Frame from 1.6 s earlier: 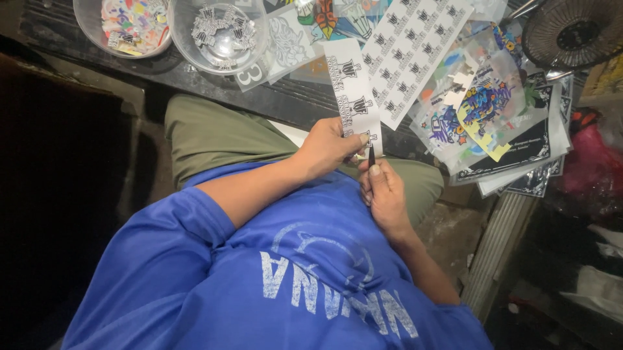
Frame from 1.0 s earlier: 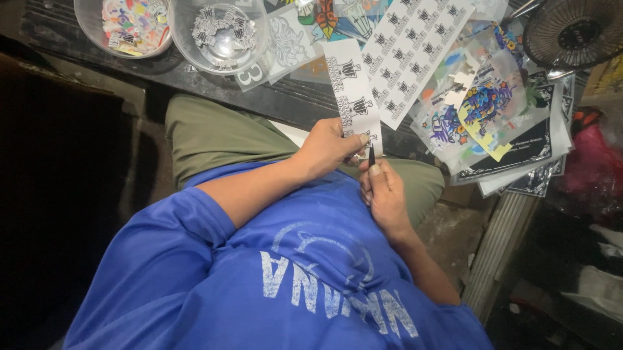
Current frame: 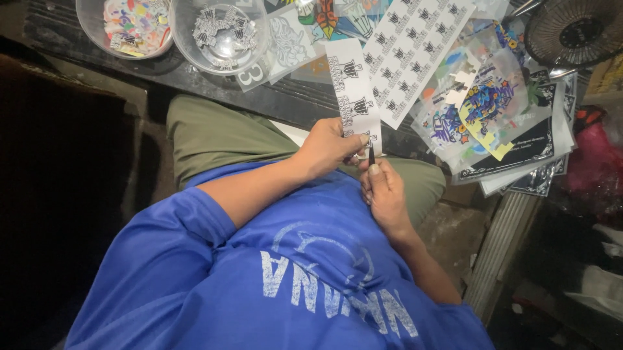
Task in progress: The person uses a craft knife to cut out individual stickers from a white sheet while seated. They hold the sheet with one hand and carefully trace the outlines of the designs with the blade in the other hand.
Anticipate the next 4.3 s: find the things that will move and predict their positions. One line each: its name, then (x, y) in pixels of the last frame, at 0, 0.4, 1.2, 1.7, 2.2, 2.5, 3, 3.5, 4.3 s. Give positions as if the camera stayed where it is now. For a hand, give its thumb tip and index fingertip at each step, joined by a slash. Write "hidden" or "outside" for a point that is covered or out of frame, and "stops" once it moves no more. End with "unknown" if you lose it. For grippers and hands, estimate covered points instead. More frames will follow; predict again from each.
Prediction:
narrow white sticker strip with yellow backing: (355, 101) (355, 101) (356, 102) (356, 103) (355, 101) (356, 103) (355, 103) (335, 95) (341, 104)
small black-bladed cutting tool: (372, 164) (372, 164) (372, 164) (372, 164) (372, 164) (372, 164) (371, 164) (378, 178) (403, 165)
left hand: (366, 141)/(365, 144) (365, 142)/(366, 143) (364, 143)/(365, 143) (364, 143)/(367, 143) (366, 142)/(367, 143) (367, 142)/(367, 144) (367, 142)/(368, 143) (353, 122)/(353, 128) (356, 136)/(351, 131)
right hand: (374, 165)/(359, 168) (374, 164)/(359, 168) (373, 164)/(358, 169) (373, 165)/(358, 168) (374, 164)/(359, 167) (374, 164)/(359, 167) (373, 164)/(359, 168) (387, 164)/(367, 157) (402, 157)/(391, 144)

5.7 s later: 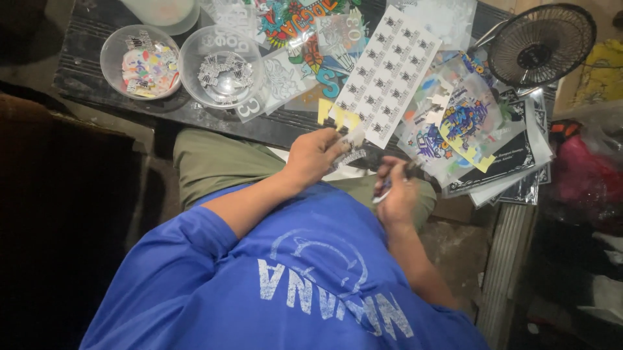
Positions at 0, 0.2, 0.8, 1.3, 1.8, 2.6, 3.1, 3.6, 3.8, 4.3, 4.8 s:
narrow white sticker strip with yellow backing: (349, 139) (360, 150) (357, 147) (360, 158) (356, 165) (348, 147) (352, 126) (349, 136) (347, 131) (346, 158) (353, 153)
small black-bladed cutting tool: (393, 181) (373, 173) (369, 185) (396, 175) (393, 170) (365, 185) (367, 172) (363, 171) (363, 172) (367, 191) (369, 188)
left hand: (345, 145)/(342, 142) (352, 157)/(352, 153) (340, 152)/(339, 144) (345, 164)/(351, 156) (347, 167)/(349, 163) (340, 145)/(341, 146) (342, 133)/(341, 127) (338, 138)/(339, 128) (337, 139)/(341, 131) (335, 151)/(338, 139) (340, 151)/(341, 144)
right hand: (398, 164)/(386, 160) (359, 167)/(361, 160) (388, 167)/(369, 155) (387, 165)/(392, 152) (386, 164)/(383, 151) (372, 172)/(358, 165) (374, 158)/(360, 151) (368, 157)/(355, 153) (368, 159)/(355, 154) (375, 171)/(357, 173) (377, 174)/(361, 169)

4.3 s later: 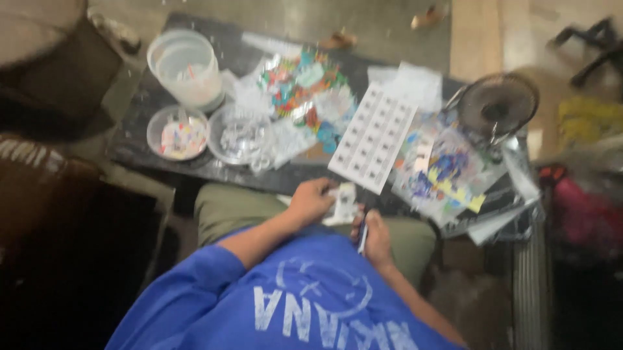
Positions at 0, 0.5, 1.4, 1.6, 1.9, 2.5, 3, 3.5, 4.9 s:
narrow white sticker strip with yellow backing: (343, 202) (348, 198) (351, 202) (352, 203) (356, 199) (355, 194) (358, 197) stops
left hand: (332, 197)/(334, 186) (337, 196)/(338, 191) (340, 199)/(341, 196) (344, 204)/(344, 201) (350, 198)/(349, 198) (349, 187)/(349, 188) (349, 196)/(352, 195) stops

